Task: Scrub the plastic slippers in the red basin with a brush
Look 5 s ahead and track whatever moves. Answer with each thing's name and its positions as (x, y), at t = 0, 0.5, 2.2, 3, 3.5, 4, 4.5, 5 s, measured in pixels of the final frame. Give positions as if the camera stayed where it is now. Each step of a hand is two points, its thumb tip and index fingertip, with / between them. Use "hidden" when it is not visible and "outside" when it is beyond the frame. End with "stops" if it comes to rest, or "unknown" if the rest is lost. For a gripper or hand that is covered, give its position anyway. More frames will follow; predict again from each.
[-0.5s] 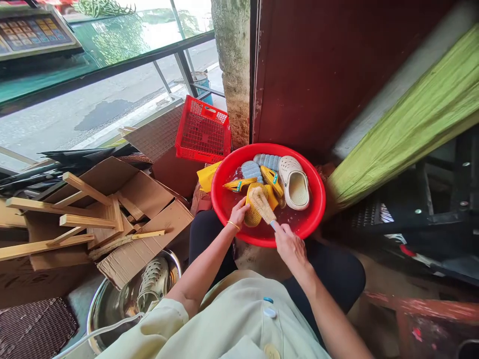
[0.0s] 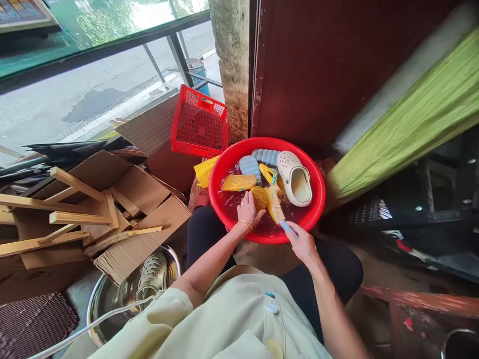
scrub brush with blue handle: (280, 216) (283, 212) (269, 222) (307, 188) (314, 189) (298, 191) (296, 186) (282, 189)
white clog: (294, 177) (294, 177) (294, 177) (294, 177) (284, 187) (280, 187) (277, 185) (276, 181)
yellow clog: (258, 197) hidden (251, 197) (245, 183) (242, 186) stops
right hand: (286, 230)/(283, 223) (287, 233)/(284, 222) (281, 235)/(271, 227) (308, 200)/(303, 196) (316, 201)/(312, 197) (301, 204)/(298, 202) (300, 201)/(297, 195) (289, 206)/(287, 195)

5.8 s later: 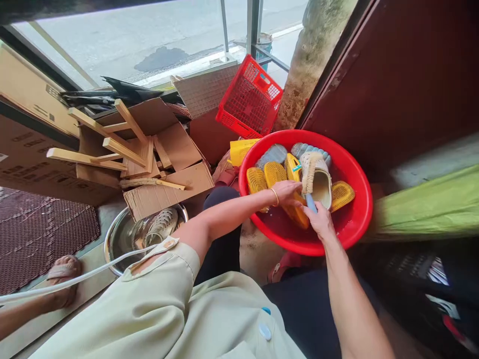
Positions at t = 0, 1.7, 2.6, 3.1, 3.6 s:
scrub brush with blue handle: (308, 185) (304, 186) (318, 179) (324, 180) (292, 204)
yellow clog: (296, 210) (287, 186) (290, 183) (293, 182) (284, 170)
left hand: (301, 208)/(300, 193) (295, 176)/(297, 175) (290, 174)/(300, 182) (290, 173)/(301, 183) (285, 163)/(284, 159)
right hand: (302, 207)/(306, 208) (304, 213)/(304, 197) (316, 204)/(317, 190) (318, 207)/(319, 193) (298, 223)/(292, 210)

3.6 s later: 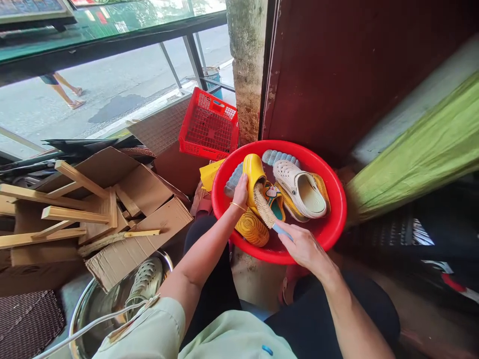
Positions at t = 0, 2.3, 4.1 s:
scrub brush with blue handle: (269, 214) (273, 221) (314, 172)
yellow clog: (255, 182) (259, 192) (284, 180)
left hand: (252, 175)/(252, 171) (266, 191)/(263, 185) (280, 197)/(274, 172)
right hand: (281, 232)/(272, 220) (280, 232)/(271, 223) (288, 193)/(291, 195)

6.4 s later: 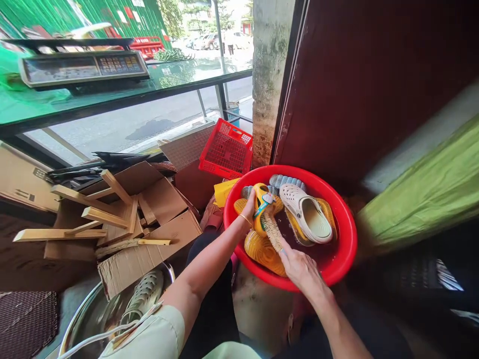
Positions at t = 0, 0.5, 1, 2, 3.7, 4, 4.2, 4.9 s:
scrub brush with blue handle: (277, 239) (276, 237) (297, 230) (306, 220) (296, 223) (285, 237) (280, 238) (333, 218)
yellow clog: (263, 252) (263, 252) (263, 252) (287, 230) hidden hidden hidden hidden
yellow and teal cartoon slipper: hidden hidden (267, 209) (267, 209) (276, 216) (261, 208) (262, 207) (251, 194)
right hand: (283, 255)/(278, 237) (284, 258)/(278, 241) (302, 248)/(300, 235) (297, 238)/(314, 220) (293, 237)/(294, 224) (290, 261)/(284, 242) (289, 262)/(282, 242) (320, 237)/(333, 224)

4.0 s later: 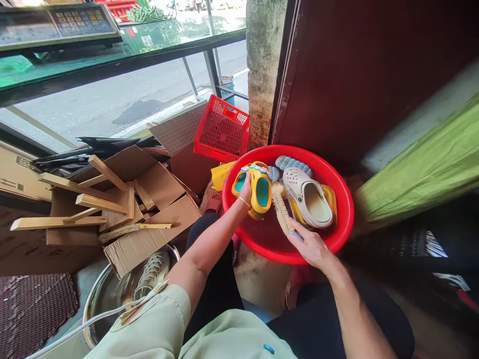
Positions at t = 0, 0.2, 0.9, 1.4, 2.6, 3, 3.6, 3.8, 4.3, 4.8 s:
scrub brush with blue handle: (284, 215) (279, 217) (332, 196) (320, 193) (296, 195) (312, 189) (304, 210) (311, 187) (295, 217) (301, 236)
white clog: (308, 197) (308, 197) (308, 197) (299, 187) (279, 191) (295, 212) (287, 216) (284, 217) (272, 183) (296, 195)
yellow and teal cartoon slipper: (260, 187) (261, 186) (249, 173) (256, 168) (273, 179) stops
left hand: (248, 170)/(264, 174) (253, 173)/(262, 174) (246, 157)/(244, 154) (266, 189)/(272, 179) (285, 202)/(277, 184) (289, 220)/(287, 202) unknown
right hand: (288, 237)/(283, 220) (288, 238)/(281, 220) (318, 215)/(332, 202) (301, 212)/(328, 199) (299, 217)/(297, 201) (312, 210)/(311, 196) (303, 221)/(302, 207) (310, 210)/(308, 196) (300, 231)/(296, 216) (292, 217)/(288, 206)

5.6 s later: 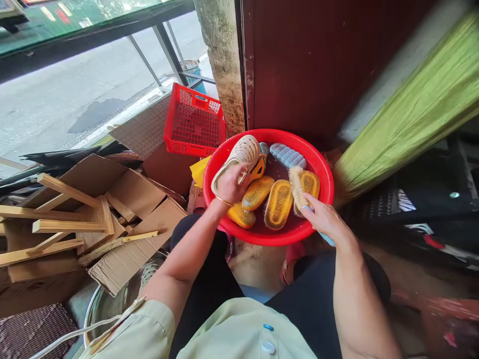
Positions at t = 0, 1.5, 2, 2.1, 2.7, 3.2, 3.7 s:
scrub brush with blue handle: (303, 197) (270, 195) (284, 180) (273, 195) (271, 208) (276, 209) (285, 216)
yellow slipper with blue insole: (278, 203) (260, 184) (265, 182) (256, 178) (269, 174) (271, 187) (271, 184)
left hand: (252, 179)/(249, 166) (262, 187)/(259, 173) (250, 178)/(262, 177) (244, 176)/(256, 174) (261, 186)/(261, 173) (265, 189)/(267, 181) (269, 189)/(264, 186)
right hand: (304, 209)/(301, 195) (275, 214)/(268, 197) (282, 197)/(281, 183) (278, 210)/(271, 193) (272, 214)/(264, 210) (273, 206)/(269, 197) (289, 224)/(279, 215)

